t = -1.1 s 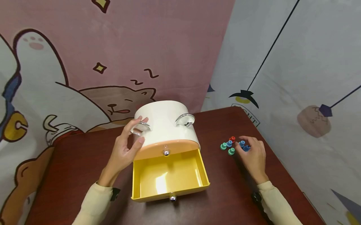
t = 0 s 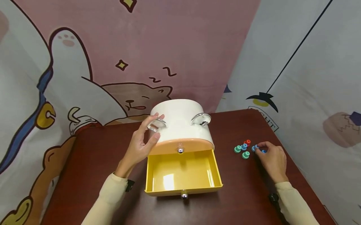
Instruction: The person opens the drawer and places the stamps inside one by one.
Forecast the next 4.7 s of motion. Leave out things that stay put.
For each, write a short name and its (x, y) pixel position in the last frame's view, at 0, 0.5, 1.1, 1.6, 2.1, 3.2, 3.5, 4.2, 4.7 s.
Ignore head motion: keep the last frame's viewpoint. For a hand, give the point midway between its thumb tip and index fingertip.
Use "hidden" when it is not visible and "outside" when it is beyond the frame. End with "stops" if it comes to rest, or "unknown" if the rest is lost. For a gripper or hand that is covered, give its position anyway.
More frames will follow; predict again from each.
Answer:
blue stamp: (254, 148) (253, 148) (258, 146) (255, 149) (248, 149) (215, 157) (203, 159) (178, 165) (164, 169)
right hand: (262, 148) (261, 148) (267, 146) (263, 149) (256, 149) (224, 158) (212, 161) (185, 166) (170, 170)

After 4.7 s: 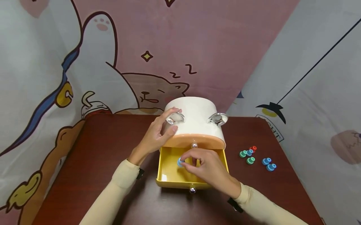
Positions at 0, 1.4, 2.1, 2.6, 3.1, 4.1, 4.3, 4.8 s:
blue stamp: (180, 162) (173, 166) stops
right hand: (185, 163) (178, 168) (183, 162) (200, 149) (233, 132) (258, 133) (260, 136) (263, 139)

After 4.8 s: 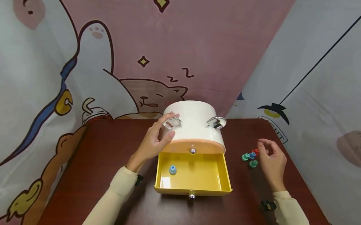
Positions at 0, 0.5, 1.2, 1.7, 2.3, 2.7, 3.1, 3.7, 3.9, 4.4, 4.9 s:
red stamp: (256, 152) (256, 152) (255, 152) (254, 151) (256, 152) (258, 152) (262, 149) (256, 147) (250, 148) (237, 152) (220, 159)
right hand: (264, 142) (265, 145) (262, 150) (261, 151) (263, 151) (267, 150) (270, 148) (264, 147) (259, 147) (246, 152) (228, 161)

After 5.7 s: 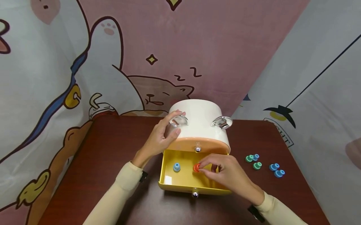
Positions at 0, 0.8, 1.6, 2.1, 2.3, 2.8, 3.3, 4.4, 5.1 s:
red stamp: (197, 168) (187, 168) stops
right hand: (204, 171) (191, 170) (200, 167) (223, 160) (234, 155) (248, 152) (259, 156) (264, 164) (263, 166)

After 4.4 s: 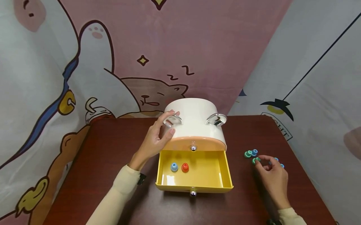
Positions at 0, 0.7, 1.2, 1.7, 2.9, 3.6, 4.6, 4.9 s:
green stamp: (256, 161) (254, 161) (252, 162) (253, 161) (241, 153) (220, 157) (196, 167) (196, 167)
right hand: (262, 159) (262, 161) (259, 163) (260, 161) (249, 156) (227, 161) (201, 168) (201, 169)

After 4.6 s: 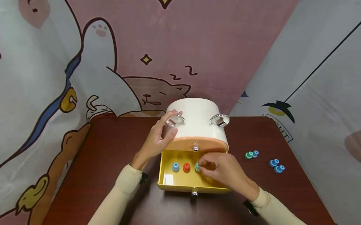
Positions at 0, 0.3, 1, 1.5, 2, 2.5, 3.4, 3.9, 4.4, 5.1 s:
right hand: (203, 169) (203, 169) (210, 165) (226, 158) (242, 155) (247, 155) (255, 156) (256, 156) (255, 158) (253, 160)

